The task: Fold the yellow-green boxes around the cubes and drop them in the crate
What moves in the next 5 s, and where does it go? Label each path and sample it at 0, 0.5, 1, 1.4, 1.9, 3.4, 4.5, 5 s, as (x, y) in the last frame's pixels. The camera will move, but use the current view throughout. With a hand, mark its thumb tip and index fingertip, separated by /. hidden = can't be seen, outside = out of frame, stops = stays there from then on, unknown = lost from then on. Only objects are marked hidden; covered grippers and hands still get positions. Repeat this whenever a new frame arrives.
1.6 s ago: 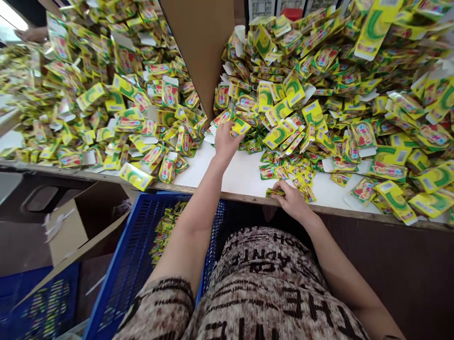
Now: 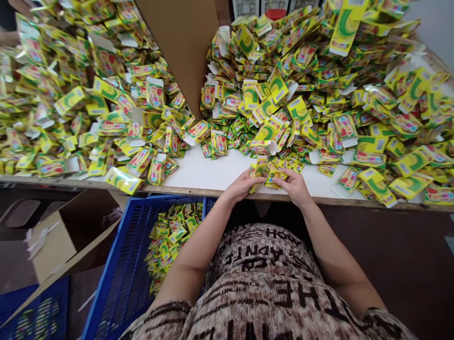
bunch of small green-yellow packets: (277, 177) (270, 168) (258, 166) (260, 167) hidden hidden hidden hidden
left hand: (268, 180)/(267, 171) (262, 176)/(256, 170) (262, 179)/(258, 169) (264, 178)/(261, 170) (266, 182)/(262, 175) (254, 168)/(253, 162) (256, 177)/(255, 171) (175, 225)/(170, 229)
right hand: (275, 177)/(276, 171) (267, 170)/(263, 168) (258, 164)/(256, 165) (255, 167)/(256, 166) (256, 185)/(256, 180) (261, 166)/(258, 163) (275, 171)/(271, 169) (261, 173)/(255, 170)

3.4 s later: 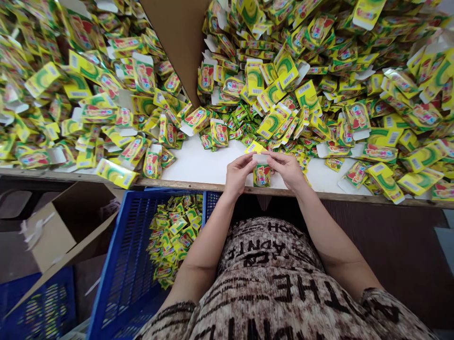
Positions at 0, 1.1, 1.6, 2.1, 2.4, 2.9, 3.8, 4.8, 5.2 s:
yellow-green box: (256, 150) (256, 150) (256, 150) (229, 172) (211, 161) (238, 168) (261, 173) stops
bunch of small green-yellow packets: hidden hidden (258, 165) (266, 159) (240, 157) (269, 149) (260, 166) hidden hidden
left hand: (259, 162)/(257, 156) (261, 172)/(259, 165) (174, 220)/(169, 224) (218, 178)/(230, 163) (216, 173)/(210, 155) (241, 164)/(239, 159) (266, 173)/(262, 168) (262, 163)/(258, 160) (262, 172)/(260, 167)
right hand: (266, 160)/(262, 156) (280, 166)/(276, 163) (264, 167)/(257, 164) (260, 167)/(258, 156) (236, 158)/(238, 152) (258, 151)/(262, 143) (261, 164)/(262, 168) (260, 163)/(261, 161) (265, 169)/(261, 168)

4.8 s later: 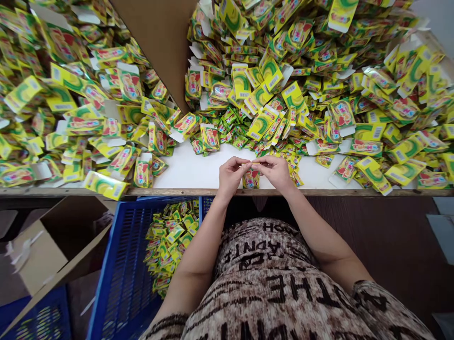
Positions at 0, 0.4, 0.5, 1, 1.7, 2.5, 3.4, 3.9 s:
yellow-green box: (250, 177) (251, 178) (252, 178) (212, 213) hidden hidden hidden hidden
yellow-green box: (210, 137) (210, 137) (210, 137) (210, 137) (210, 137) (223, 151) (258, 176) (258, 177)
bunch of small green-yellow packets: hidden hidden hidden (278, 147) (290, 177) (299, 178) (261, 169) hidden
left hand: (253, 165)/(249, 162) (254, 174)/(251, 169) (255, 175)/(256, 168) (214, 204)/(213, 196) (223, 186)/(223, 180) (228, 146)/(220, 144) (267, 178)/(263, 175) (257, 173)/(258, 166)
right hand: (251, 165)/(252, 163) (256, 170)/(252, 170) (268, 160)/(263, 160) (272, 154)/(281, 141) (288, 185)/(289, 177) (293, 176)/(292, 173) (261, 173)/(262, 175) (259, 172)/(258, 168)

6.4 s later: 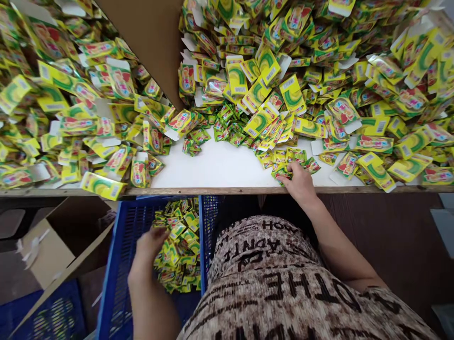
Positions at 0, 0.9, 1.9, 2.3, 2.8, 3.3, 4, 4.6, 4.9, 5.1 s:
yellow-green box: hidden (277, 137) (253, 174) (256, 173) (254, 172) (256, 176) stops
bunch of small green-yellow packets: (283, 173) (288, 174) (251, 163) (255, 163) (253, 163) hidden hidden hidden hidden hidden
left hand: (173, 229)/(168, 230) (277, 158)/(269, 138) (263, 175)/(258, 166) (264, 177)/(261, 166) (263, 177)/(261, 166) (263, 180)/(262, 170) (254, 173)/(261, 165) (253, 164)/(251, 158) (257, 166)/(254, 162) (256, 169)/(255, 165)
right hand: (277, 175)/(284, 172) (282, 174)/(284, 171) (254, 162)/(255, 168) (256, 157)/(254, 162) (255, 158)/(258, 164) (254, 175)/(257, 177) (264, 167)/(262, 160) (257, 164)/(255, 161) stops

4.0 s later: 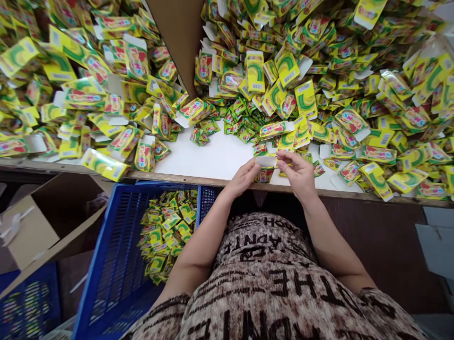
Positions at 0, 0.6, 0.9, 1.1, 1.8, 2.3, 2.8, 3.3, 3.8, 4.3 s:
yellow-green box: (265, 171) (263, 171) (264, 171) (263, 172) (266, 171) (181, 223) hidden hidden hidden hidden
yellow-green box: (274, 129) (274, 129) (274, 129) (274, 129) (274, 129) (274, 129) (274, 129) (274, 129) (276, 149) (272, 164)
bunch of small green-yellow packets: hidden hidden hidden hidden (316, 166) (288, 171) (286, 168) (291, 174) (303, 160) (280, 160)
left hand: (263, 167)/(269, 161) (262, 159)/(260, 154) (266, 161)/(263, 158) (265, 165)/(264, 161) (270, 173)/(275, 163) (192, 222)/(184, 217) (279, 174)/(282, 167) (283, 157)/(285, 147) (269, 158)/(271, 142) (274, 171)/(269, 159)
right hand: (273, 162)/(271, 157) (267, 159)/(264, 157) (266, 160)/(265, 158) (266, 162)/(266, 160) (311, 164)/(316, 160) (284, 166)/(294, 164) (286, 173)/(290, 169) (288, 177)/(287, 176) (296, 162)/(295, 155) (283, 163)/(275, 157)

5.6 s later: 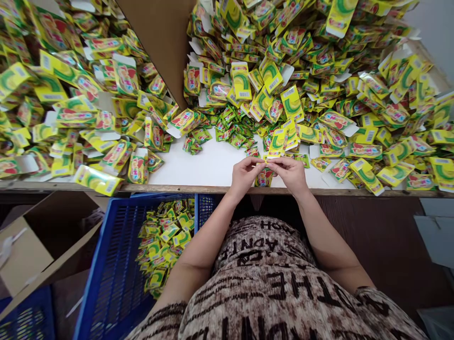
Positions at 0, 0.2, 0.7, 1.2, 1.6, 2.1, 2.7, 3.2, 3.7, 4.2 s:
yellow-green box: (264, 175) (264, 175) (264, 175) (185, 227) hidden hidden hidden hidden hidden hidden
yellow-green box: (277, 142) (277, 142) (277, 142) (276, 142) (258, 177) (259, 170) (267, 165) (256, 169) (262, 170) (261, 172)
bunch of small green-yellow packets: hidden hidden hidden hidden hidden (308, 155) (302, 147) (287, 144) (275, 155) (266, 162)
left hand: (266, 165)/(264, 161) (267, 169)/(265, 166) (265, 175)/(268, 167) (188, 213)/(187, 210) (240, 181)/(255, 166) (251, 178)/(257, 162) (265, 177)/(261, 158) (266, 170)/(266, 163) (260, 167)/(262, 164) (264, 170)/(262, 167)
right hand: (268, 165)/(267, 161) (269, 168)/(268, 164) (274, 173)/(268, 168) (276, 150)/(285, 146) (273, 166)/(267, 164) (297, 163)/(298, 155) (288, 151)/(293, 146) (279, 149)/(284, 141) (268, 157)/(270, 152) (269, 164)/(268, 162)

